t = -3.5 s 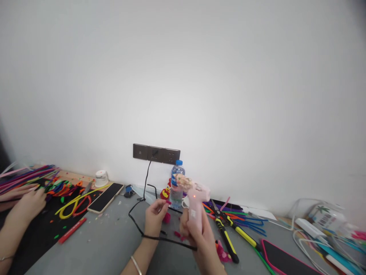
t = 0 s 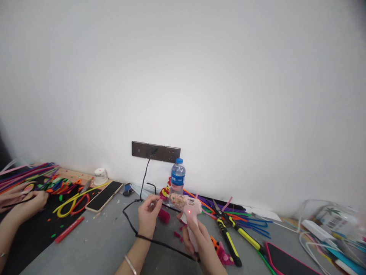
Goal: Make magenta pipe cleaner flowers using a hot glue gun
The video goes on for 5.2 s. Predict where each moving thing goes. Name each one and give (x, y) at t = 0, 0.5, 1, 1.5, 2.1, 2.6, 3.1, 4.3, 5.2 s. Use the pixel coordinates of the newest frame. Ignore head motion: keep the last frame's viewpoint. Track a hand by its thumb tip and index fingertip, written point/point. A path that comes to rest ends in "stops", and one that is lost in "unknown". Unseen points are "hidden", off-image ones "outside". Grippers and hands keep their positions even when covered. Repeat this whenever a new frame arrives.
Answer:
pink hot glue gun: (190, 210) (190, 210) (190, 211) (189, 210) (195, 208) (92, 231) (88, 241) (92, 242) (92, 242)
magenta pipe cleaner flower: (162, 199) (163, 198) (163, 199) (162, 199) (165, 199) (174, 208) stops
left hand: (161, 200)/(161, 201) (162, 200)/(163, 202) (162, 200)/(162, 202) (162, 200)/(162, 202) (164, 201)/(164, 203) (173, 209)/(173, 213) (174, 211)/(174, 215) (172, 208)/(172, 211) (174, 210)/(174, 214)
right hand: (189, 217)/(178, 218) (189, 217)/(179, 220) (189, 217)/(179, 222) (189, 216)/(180, 223) (197, 216)/(183, 221) (93, 268)/(102, 239) (96, 255)/(98, 242) (182, 228)/(179, 229) (190, 227)/(188, 230)

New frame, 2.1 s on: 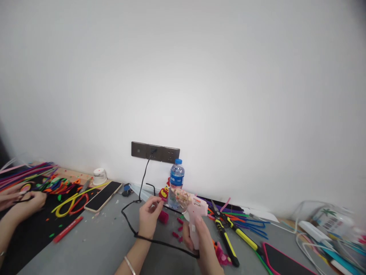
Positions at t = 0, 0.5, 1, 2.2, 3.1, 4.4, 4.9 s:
pink hot glue gun: (193, 209) (92, 230) (87, 241) (90, 242) stops
magenta pipe cleaner flower: (164, 199) (173, 209) (174, 210) (172, 207) (174, 209) (179, 216) (178, 216)
short magenta pipe cleaner piece: hidden hidden hidden hidden (184, 224) (182, 218) (181, 217)
left hand: (163, 201)/(163, 203) (172, 209)/(172, 213) (173, 211)/(173, 215) (171, 208)/(170, 211) (173, 210)/(173, 214) (179, 219)/(178, 222) (178, 219)/(177, 221)
right hand: (195, 216)/(182, 221) (91, 268)/(101, 239) (95, 255)/(97, 242) (181, 229)/(178, 229) (188, 227)/(186, 230) (182, 215)/(184, 222) (181, 215)/(182, 221)

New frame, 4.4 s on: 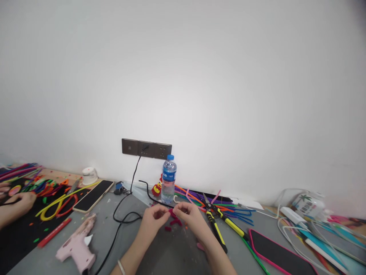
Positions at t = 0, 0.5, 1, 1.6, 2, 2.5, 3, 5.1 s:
magenta pipe cleaner flower: (170, 212) (170, 211) (170, 211) (170, 209) (169, 209) (169, 208) (171, 208) (164, 203)
left hand: (170, 214)/(170, 217) (169, 214)/(169, 216) (169, 213)/(169, 215) (169, 212)/(168, 215) (167, 211)/(168, 215) (167, 210)/(168, 215) (168, 209)/(168, 213) (163, 204)/(162, 208)

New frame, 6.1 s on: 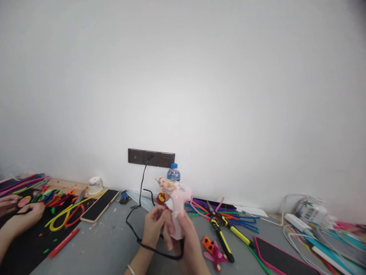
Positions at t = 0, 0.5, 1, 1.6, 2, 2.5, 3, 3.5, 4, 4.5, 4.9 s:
pink hot glue gun: (178, 198) (191, 209) (188, 211) (187, 212) (187, 213) (188, 213) (188, 212) (187, 213) (189, 210) (89, 246) (80, 260)
magenta pipe cleaner flower: (167, 207) (162, 205) (164, 204) (164, 205) (164, 206) (164, 205) (162, 204) (161, 204) (161, 203) (173, 213) (175, 214)
left hand: (161, 204)/(161, 201) (162, 205)/(161, 207) (162, 205)/(161, 208) (163, 206)/(162, 209) (163, 206)/(162, 209) (162, 206)/(161, 209) (161, 205)/(160, 207) (160, 204)/(159, 207) (160, 204)/(159, 207) (172, 214)/(169, 217) (175, 215)/(173, 220)
right hand: (178, 212)/(171, 221) (192, 213)/(179, 213) (188, 215)/(177, 221) (187, 216)/(177, 224) (187, 217)/(179, 225) (187, 217)/(178, 224) (187, 216)/(179, 225) (186, 216)/(178, 225) (190, 214)/(181, 217) (113, 243)/(112, 232) (85, 273)/(88, 253)

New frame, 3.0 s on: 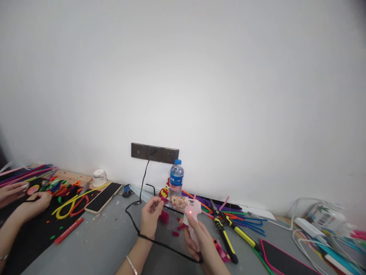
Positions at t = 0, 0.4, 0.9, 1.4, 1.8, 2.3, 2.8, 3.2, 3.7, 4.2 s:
pink hot glue gun: (190, 210) (190, 211) (192, 208) (91, 237) (82, 250) (85, 250) stops
magenta pipe cleaner flower: (164, 200) (163, 200) (163, 199) (175, 210) (177, 211) (173, 206) (172, 205) (174, 207) (176, 212) (176, 212)
short magenta pipe cleaner piece: hidden hidden hidden hidden hidden hidden (180, 226) (185, 208) (181, 211) (180, 211)
left hand: (163, 201)/(162, 203) (162, 200)/(160, 203) (162, 200)/(161, 202) (174, 211)/(171, 213) (177, 212)/(175, 216) (174, 208)/(171, 211) (171, 206)/(170, 210) (173, 208)/(172, 212) (177, 213)/(173, 217) (177, 214)/(174, 217)
right hand: (190, 214)/(181, 222) (189, 214)/(180, 222) (193, 212)/(183, 214) (114, 236)/(113, 226) (87, 263)/(90, 244) (157, 252)/(154, 257) (185, 227)/(181, 227) (186, 205)/(187, 211) (181, 208)/(184, 215) (180, 209)/(183, 215)

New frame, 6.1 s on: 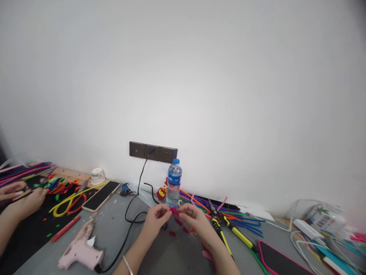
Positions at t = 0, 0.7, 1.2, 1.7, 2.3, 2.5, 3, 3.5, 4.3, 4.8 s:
magenta pipe cleaner flower: (174, 211) (174, 211) (174, 211) (174, 211) (174, 212) (174, 211) (174, 211) (174, 212) (171, 208) (181, 236)
left hand: (173, 211)/(170, 216) (173, 212)/(170, 216) (173, 212)/(170, 216) (172, 212)/(170, 215) (172, 212)/(170, 215) (172, 212)/(170, 216) (173, 212)/(170, 216) (173, 212)/(171, 216) (170, 209)/(169, 213) (174, 235)/(179, 239)
right hand: (178, 214)/(180, 213) (176, 216)/(181, 215) (176, 216)/(180, 215) (176, 217)/(179, 216) (176, 217)/(179, 216) (176, 217)/(179, 216) (176, 218)/(178, 217) (176, 218)/(178, 217) (183, 214)/(186, 214) (188, 229)/(188, 230)

